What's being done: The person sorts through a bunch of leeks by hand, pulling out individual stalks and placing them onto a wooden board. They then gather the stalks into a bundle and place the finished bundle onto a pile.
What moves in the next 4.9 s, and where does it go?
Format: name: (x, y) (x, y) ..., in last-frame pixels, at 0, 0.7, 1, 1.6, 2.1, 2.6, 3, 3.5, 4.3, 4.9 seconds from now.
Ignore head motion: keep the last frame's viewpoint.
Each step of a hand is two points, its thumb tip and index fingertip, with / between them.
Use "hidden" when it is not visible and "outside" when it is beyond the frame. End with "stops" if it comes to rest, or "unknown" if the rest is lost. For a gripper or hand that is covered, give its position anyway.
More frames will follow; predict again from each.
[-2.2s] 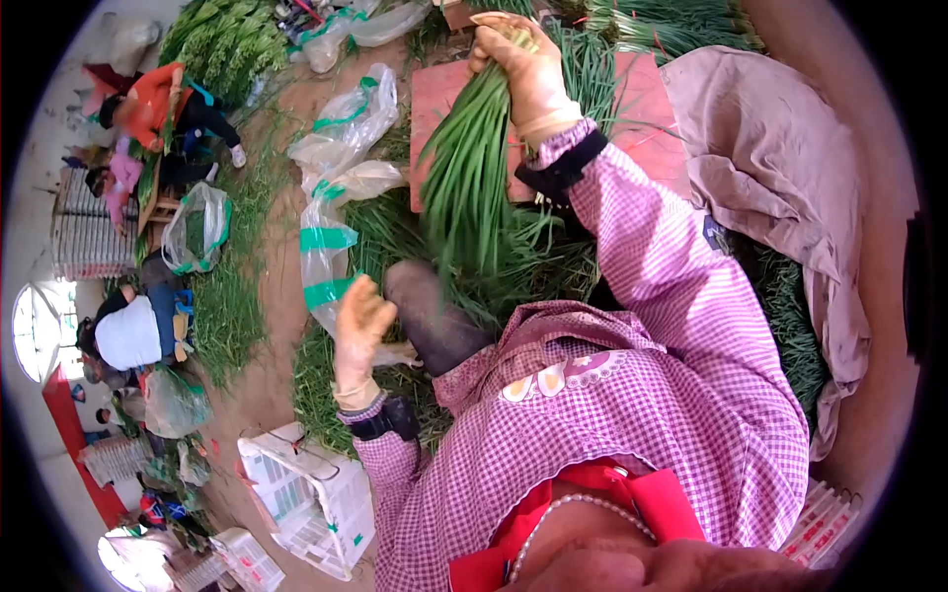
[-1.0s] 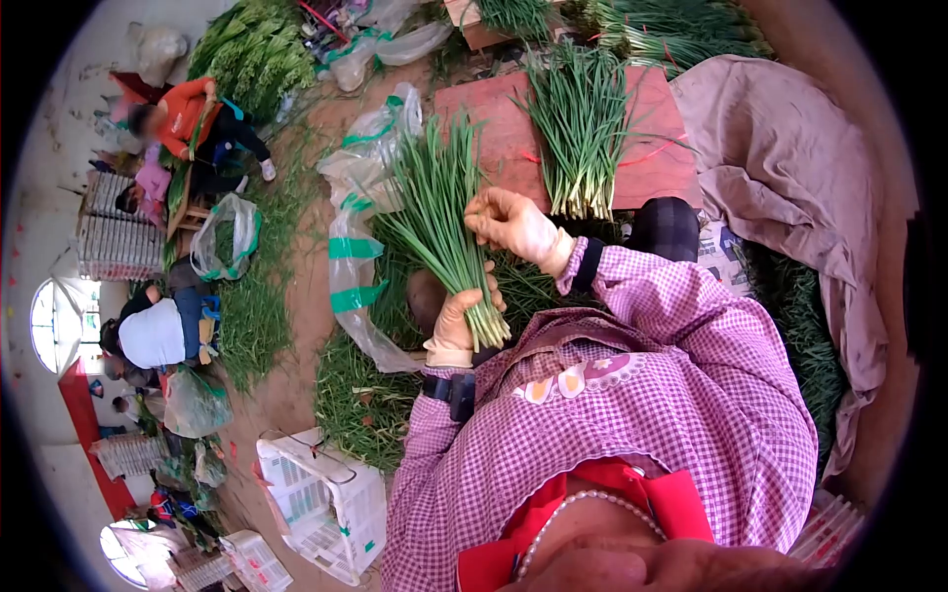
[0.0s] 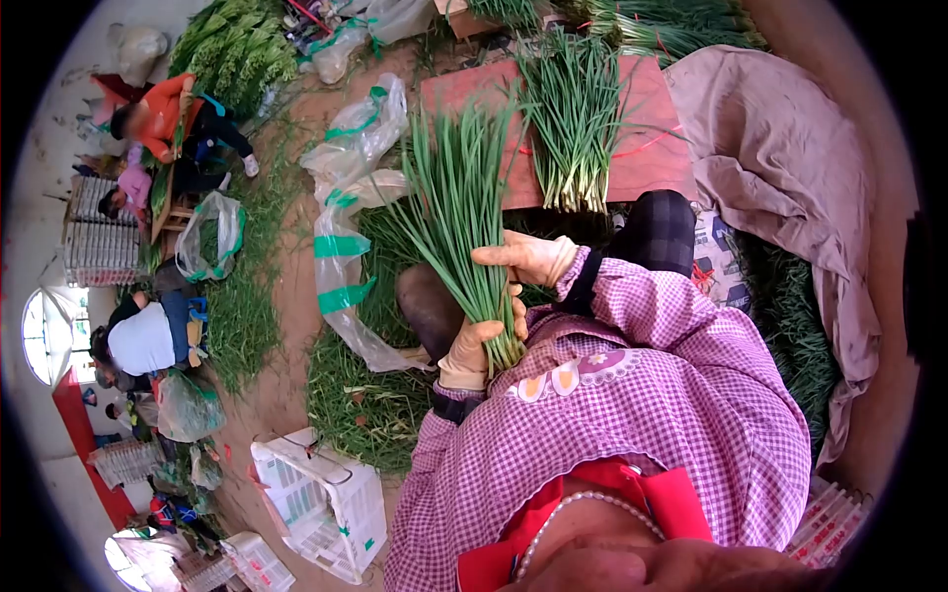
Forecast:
bunch of green leeks: (467, 229) (473, 208) stops
left hand: (499, 322)/(515, 288) (491, 282)/(511, 259) (497, 276)/(516, 264) (492, 275)/(516, 269) (500, 283)/(515, 272) (498, 280)/(509, 269) (501, 283)/(511, 265) (500, 279)/(508, 269) (511, 284)/(518, 277) (503, 279)/(513, 276)
right hand: (480, 247)/(457, 250) (501, 225)/(520, 252) (514, 237)/(510, 223) (506, 247)/(501, 229) (509, 246)/(505, 239) (517, 240)/(515, 236) (531, 288)/(535, 292) (556, 312)/(552, 316) (509, 251)/(508, 243) (524, 287)/(521, 290)

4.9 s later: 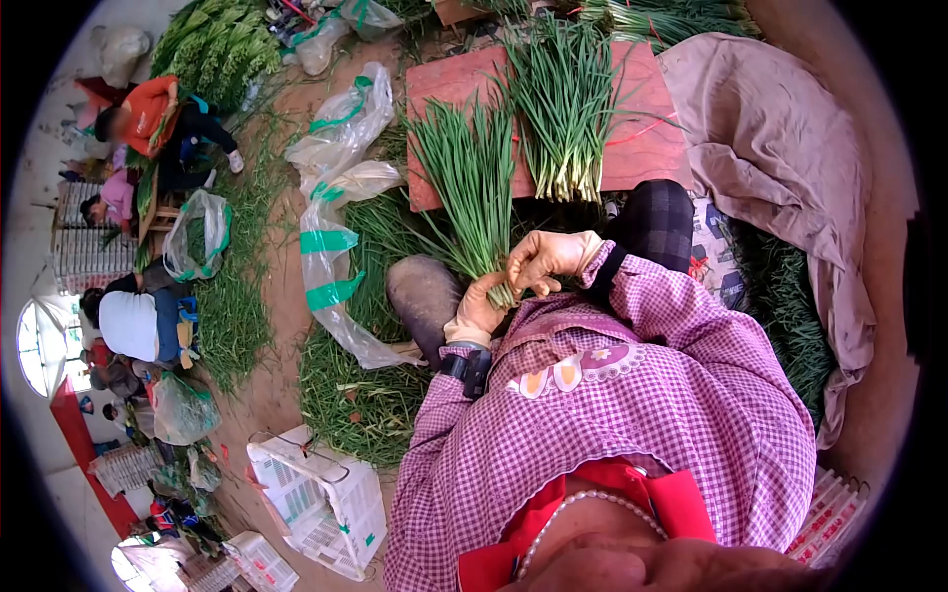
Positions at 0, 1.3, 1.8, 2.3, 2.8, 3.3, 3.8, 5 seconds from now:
right hand: (518, 281)/(516, 284) (506, 254)/(508, 253) (509, 247)/(515, 251) (510, 275)/(512, 251) (516, 245)/(519, 246) (510, 254)/(510, 247) (505, 241)/(505, 248) (530, 244)/(528, 230)

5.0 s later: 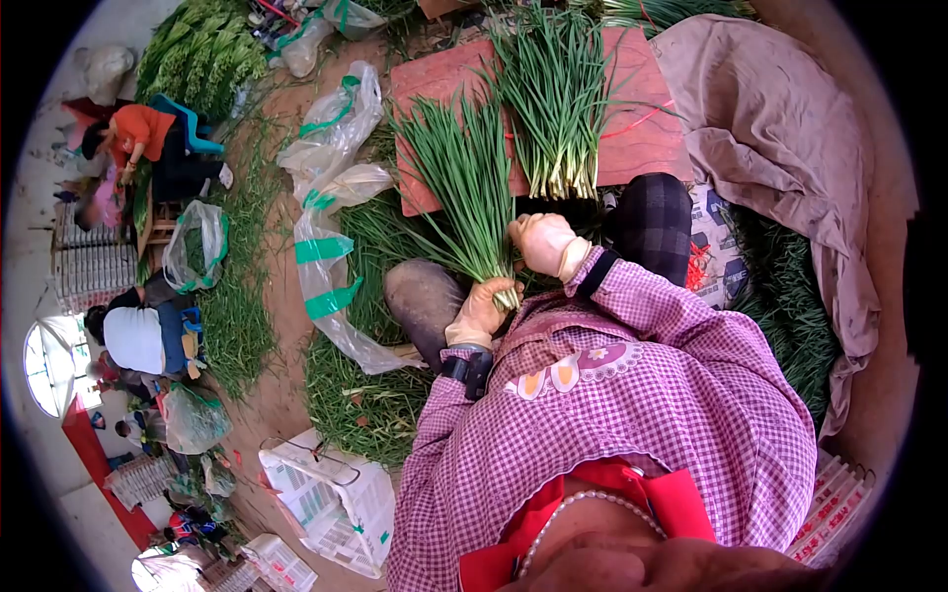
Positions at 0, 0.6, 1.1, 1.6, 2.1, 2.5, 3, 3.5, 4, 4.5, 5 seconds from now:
left hand: (506, 281)/(511, 271) (504, 279)/(510, 264) (502, 278)/(506, 274) (506, 278)/(510, 272) (501, 276)/(509, 271) (505, 281)/(511, 275) (496, 275)/(505, 268) (501, 287)/(505, 255) (493, 291)/(500, 252) (494, 296)/(506, 254) (497, 299)/(509, 254)
right hand: (526, 246)/(523, 231) (520, 240)/(516, 237) (501, 245)/(505, 251) (496, 254)/(503, 253) (501, 257)/(494, 245) (503, 261)/(504, 254) (514, 276)/(520, 282) (510, 214)/(518, 238) (525, 201)/(533, 223) (500, 204)/(497, 205) (556, 145)/(543, 157)

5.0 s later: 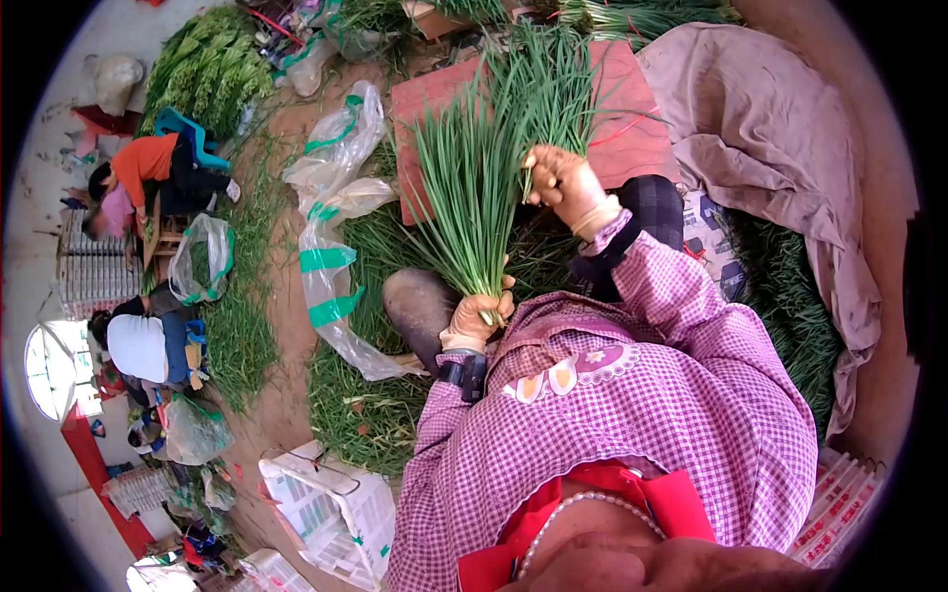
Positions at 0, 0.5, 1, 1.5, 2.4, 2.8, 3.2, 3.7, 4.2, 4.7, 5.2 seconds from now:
bunch of green leeks: (468, 207) (459, 212) (460, 211) (402, 215) (357, 230) stops
left hand: (491, 299)/(503, 257) (489, 297)/(497, 269) (489, 297)/(497, 271) (457, 299)/(452, 247) (415, 302)/(405, 254) unknown
right hand: (540, 148)/(529, 159) (493, 245)/(493, 219) (507, 241)/(513, 260) (518, 294)/(501, 275) (505, 287)/(507, 277) (366, 392)/(362, 374) (519, 425)/(519, 393) (538, 359)/(540, 334) (481, 407)/(478, 382) (453, 438)/(445, 412) (514, 295)/(509, 283)

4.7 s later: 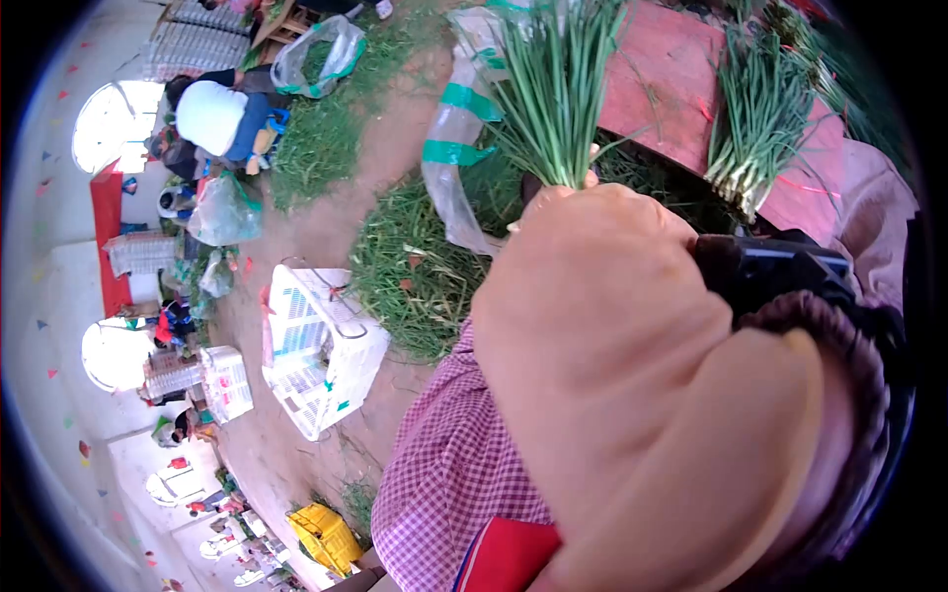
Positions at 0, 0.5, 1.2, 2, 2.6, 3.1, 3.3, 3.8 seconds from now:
bunch of green leeks: (555, 96) (562, 94) (616, 97) (659, 115) (654, 132) (657, 130) (655, 130) (670, 80)
left hand: (576, 196)/(593, 151) (578, 198)/(599, 150) (628, 212)/(634, 192) (654, 224)/(655, 187) (643, 219)/(650, 208) (639, 221)/(643, 221) (640, 221)/(648, 216) (654, 184)/(655, 159)
right hand: (607, 370)/(619, 336) (672, 254)/(669, 239) (647, 213)/(650, 210) (647, 203)/(654, 197) (700, 217)/(697, 202) (653, 201)/(658, 196) (677, 178)/(676, 179) (641, 210)/(645, 155)

